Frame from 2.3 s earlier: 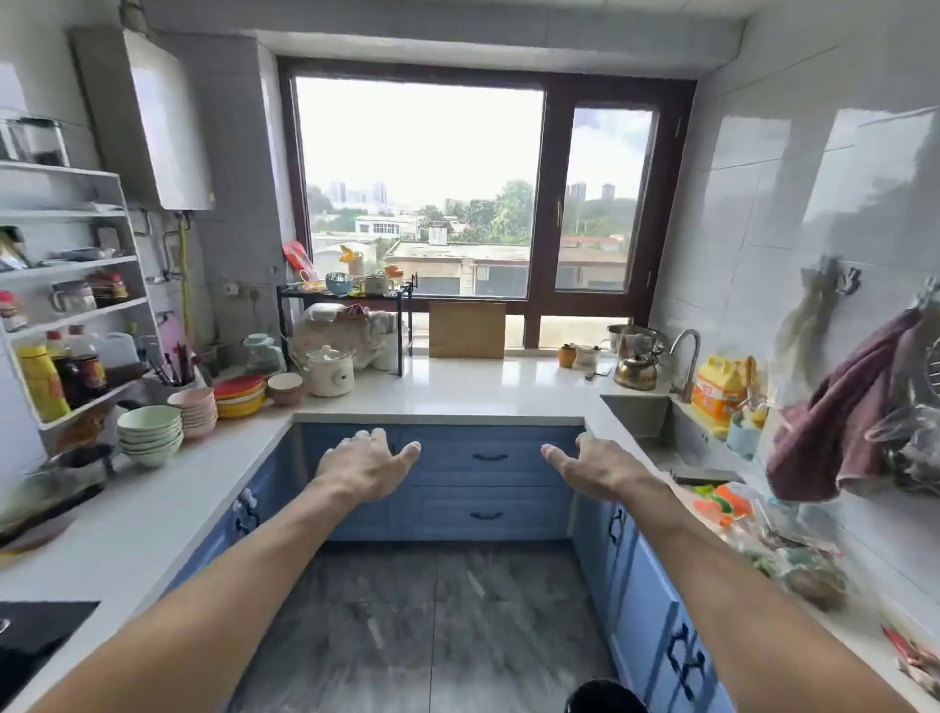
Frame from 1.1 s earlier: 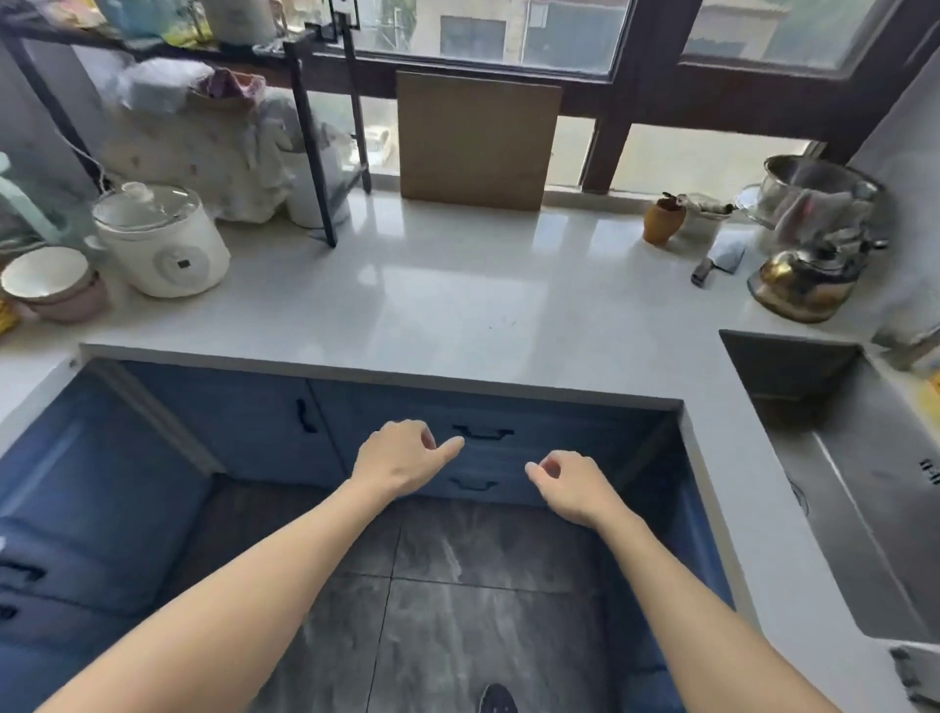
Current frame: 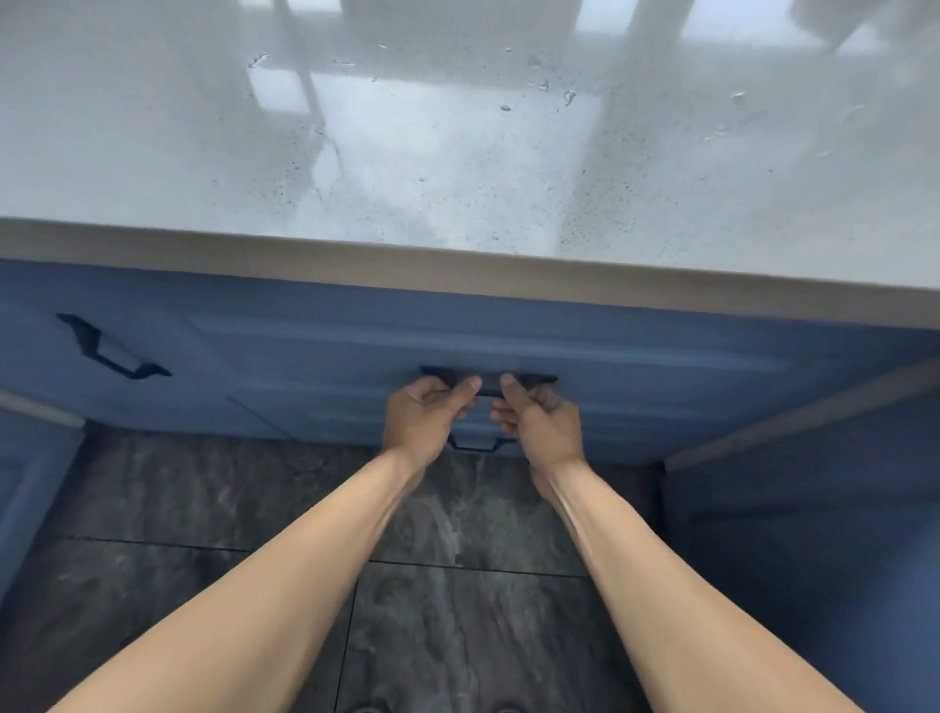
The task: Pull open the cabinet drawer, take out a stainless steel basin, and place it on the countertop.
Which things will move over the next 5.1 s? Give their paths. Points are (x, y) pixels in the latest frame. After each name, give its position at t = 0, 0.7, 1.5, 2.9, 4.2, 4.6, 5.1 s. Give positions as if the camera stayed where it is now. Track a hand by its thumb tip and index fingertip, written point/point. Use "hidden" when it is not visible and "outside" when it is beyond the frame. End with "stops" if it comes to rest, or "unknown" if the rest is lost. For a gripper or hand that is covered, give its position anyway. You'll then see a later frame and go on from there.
blue drawer with wire rack: (489, 365) (482, 423) (487, 547) (487, 512) stops
stainless steel basin with black handles: hidden (336, 470) (336, 470) (336, 470) (346, 489) (309, 549) (415, 114)
left hand: (479, 384)/(461, 401) (468, 480)/(453, 503) outside (204, 463)/(157, 379) (174, 450)/(215, 399) outside/(82, 402) outside
right hand: (504, 379)/(514, 398) (500, 477)/(502, 497) outside (459, 522)/(539, 470) (509, 505)/(504, 493) (637, 591)/(607, 552) outside

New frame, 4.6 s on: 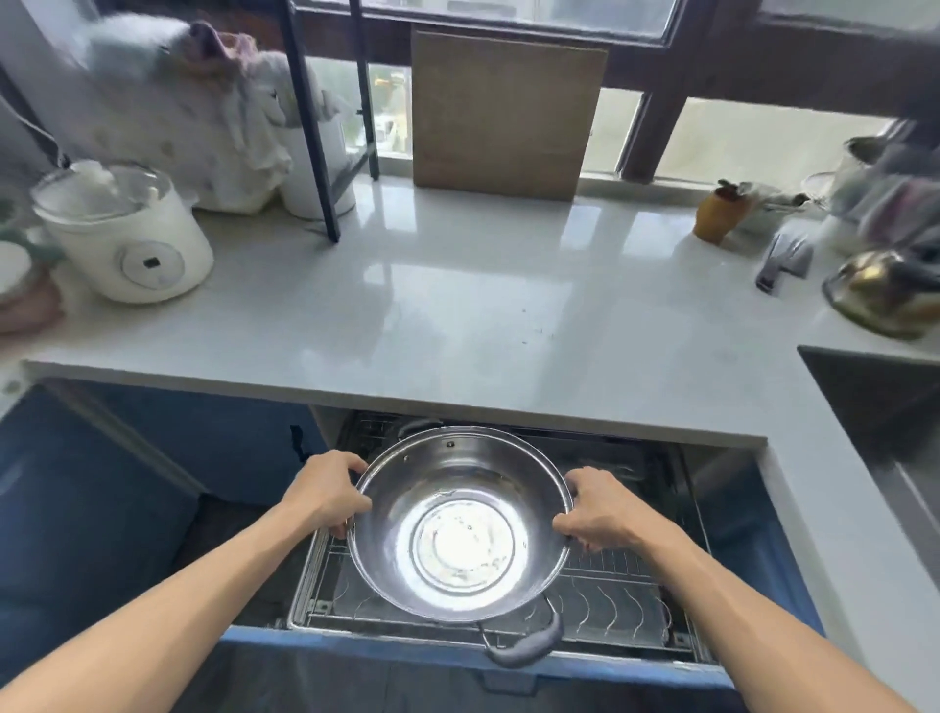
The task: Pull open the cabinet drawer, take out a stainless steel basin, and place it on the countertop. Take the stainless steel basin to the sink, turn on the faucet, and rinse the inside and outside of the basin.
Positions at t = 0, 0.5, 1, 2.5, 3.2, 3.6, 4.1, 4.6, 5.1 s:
blue drawer with wire rack: (492, 654) (492, 654) (492, 654) (492, 654) (492, 654) (492, 654) (514, 647) (514, 550) (512, 479)
stainless steel basin with black handles: (460, 525) (512, 385) (517, 326) (512, 333) stops
left hand: (360, 505)/(368, 467) (407, 366)/(410, 331) (437, 312)/(441, 289) (424, 412)/(361, 346) outside (500, 687)/(476, 696) (504, 652)/(482, 665) (505, 558)/(488, 573) (507, 484)/(492, 498)
right hand: (573, 520)/(566, 515) (631, 378)/(623, 369) (602, 316)/(600, 315) (678, 448)/(719, 407) outside (531, 693)/outside (525, 651)/(529, 662) (527, 561)/(527, 571) (526, 487)/(527, 492)

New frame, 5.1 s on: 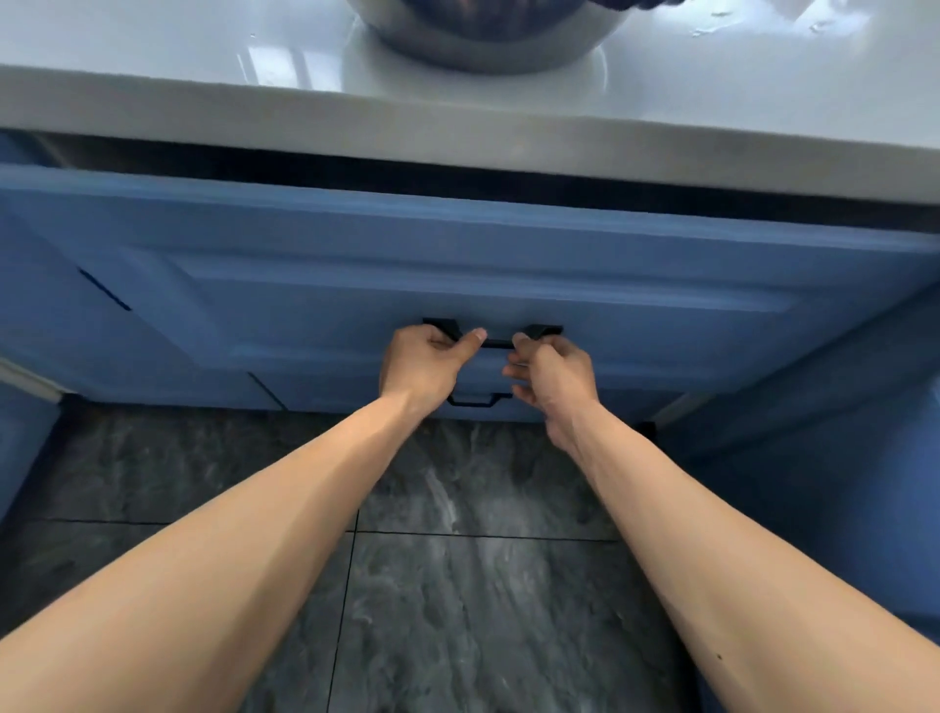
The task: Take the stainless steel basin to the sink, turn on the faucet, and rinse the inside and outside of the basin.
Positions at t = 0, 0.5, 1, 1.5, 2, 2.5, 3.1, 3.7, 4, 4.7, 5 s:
blue drawer with wire rack: (492, 301) (492, 271) (497, 265) (497, 265) (497, 265) (497, 265) hidden hidden hidden hidden hidden
stainless steel basin with black handles: (485, 29) (485, 29) (485, 29) (485, 29) (485, 29) (485, 29) (468, 48) outside outside outside outside
left hand: (485, 324)/(461, 358) (485, 289)/(462, 321) (482, 288)/(449, 307) (414, 20)/(346, 77) unknown
right hand: (519, 333)/(521, 342) (518, 298)/(517, 311) (520, 295)/(523, 314) (711, 94)/(703, 134) unknown

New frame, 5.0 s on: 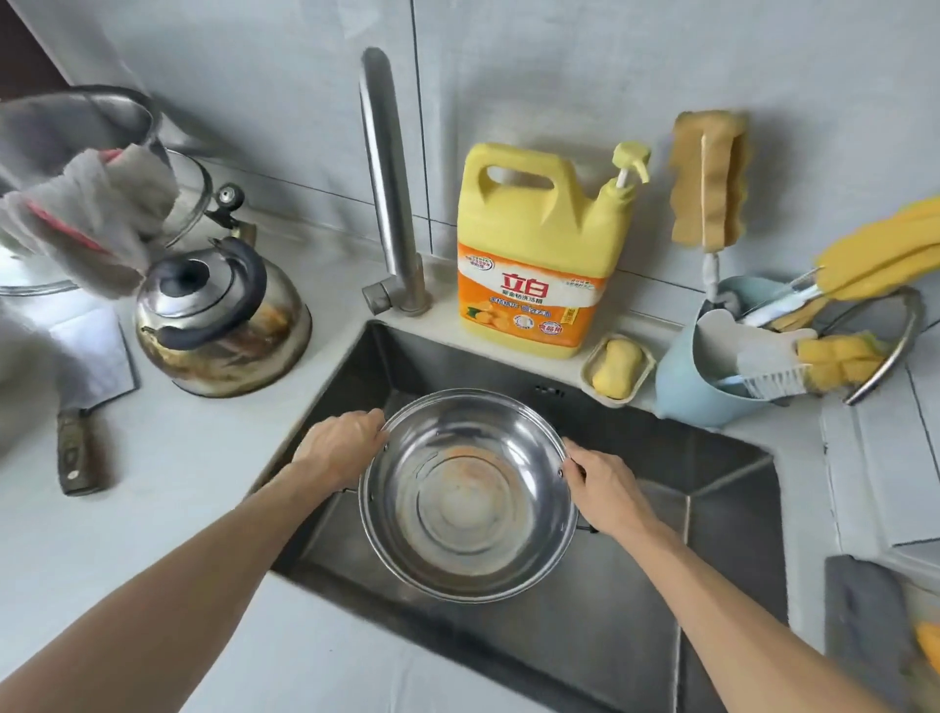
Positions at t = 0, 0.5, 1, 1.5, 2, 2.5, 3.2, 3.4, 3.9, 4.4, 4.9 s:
stainless steel basin with black handles: (467, 495) (449, 512) (450, 513) (452, 513) (451, 513) (446, 516) (465, 507) (472, 498) (454, 508) (479, 507) (466, 458)
left hand: (386, 425)/(371, 435) (373, 456)/(366, 455) (394, 370)/(371, 380) (386, 292)/(359, 329) (368, 295)/(357, 328) (390, 464)/(372, 442) (387, 480)/(384, 480) (387, 480)/(383, 481) (379, 444)/(378, 433) (392, 478)/(390, 479) (378, 469)/(363, 458)
right hand: (569, 458)/(565, 437) (535, 479)/(536, 455) (535, 479)/(535, 455) (535, 480)/(535, 457) (535, 480)/(536, 457) (535, 479)/(533, 456) (546, 457)/(543, 446) (553, 450)/(554, 423) (549, 491)/(547, 471) (566, 464)/(569, 435) (564, 469)/(572, 454)

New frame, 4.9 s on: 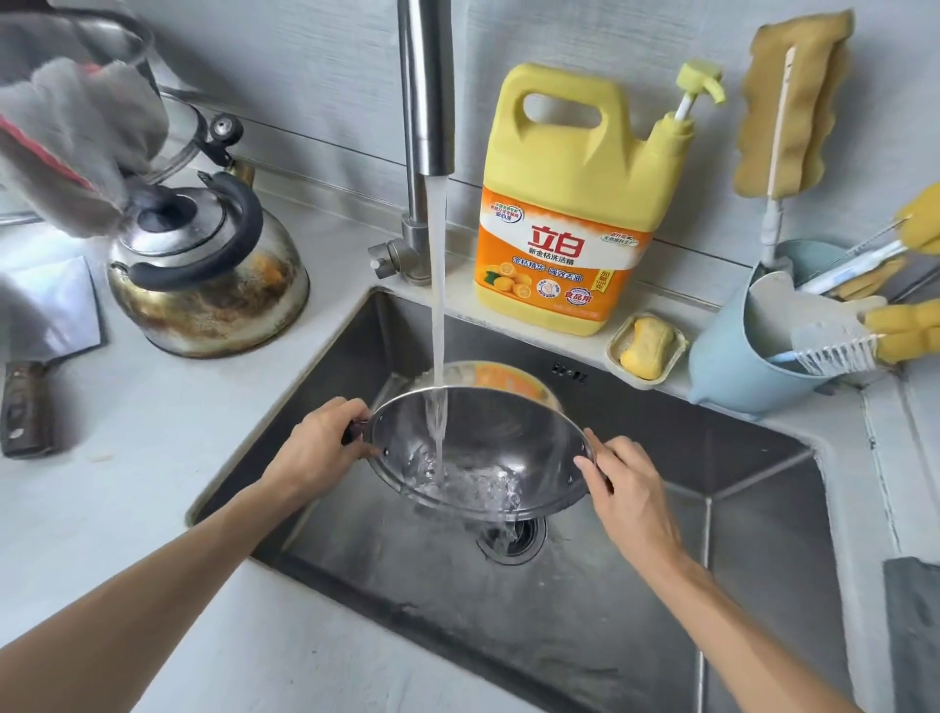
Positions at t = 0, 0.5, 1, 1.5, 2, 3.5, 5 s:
stainless steel basin with black handles: (474, 442) (467, 439) (440, 431) (470, 451) (479, 452) (456, 516) (451, 518)
left hand: (375, 452)/(359, 437) (384, 487)/(372, 472) (374, 497)/(363, 483) (363, 443)/(350, 429) (379, 442)/(374, 423) (375, 452)/(364, 459) (407, 324)/(380, 296)
right hand: (584, 458)/(592, 443) (583, 447)/(578, 412) (552, 416)/(534, 380) (578, 479)/(577, 486) (582, 486)/(594, 507) (550, 482)/(564, 508) (543, 492)/(560, 518)

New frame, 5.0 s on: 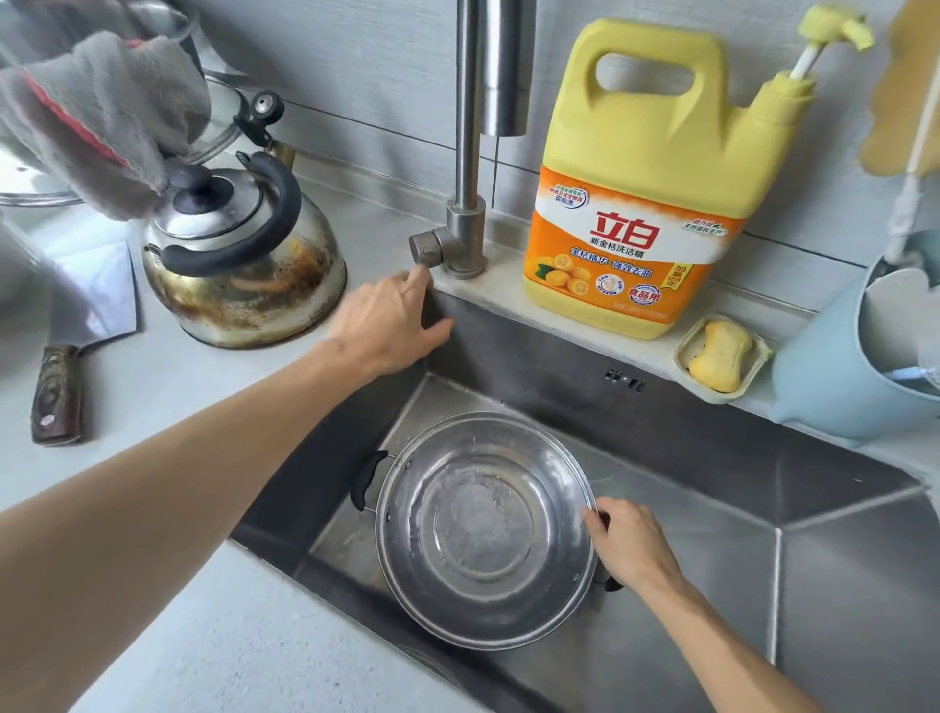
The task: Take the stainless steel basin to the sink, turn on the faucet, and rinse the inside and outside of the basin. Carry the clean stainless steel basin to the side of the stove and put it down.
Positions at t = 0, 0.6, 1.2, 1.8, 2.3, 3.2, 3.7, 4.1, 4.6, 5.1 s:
stainless steel basin with black handles: (486, 531) (497, 522) (504, 494) (549, 403) (553, 388) (921, 596) hidden hidden hidden hidden
left hand: (448, 320)/(420, 288) (407, 485)/(404, 469) (417, 408)/(413, 400) (397, 406)/(398, 382) (396, 403)/(384, 372) (482, 260)/(476, 297) unknown
right hand: (589, 509)/(608, 540) (604, 476)/(625, 504) (634, 492)/(647, 526) (697, 465)/(709, 449) (731, 438)/(736, 434) outside unknown

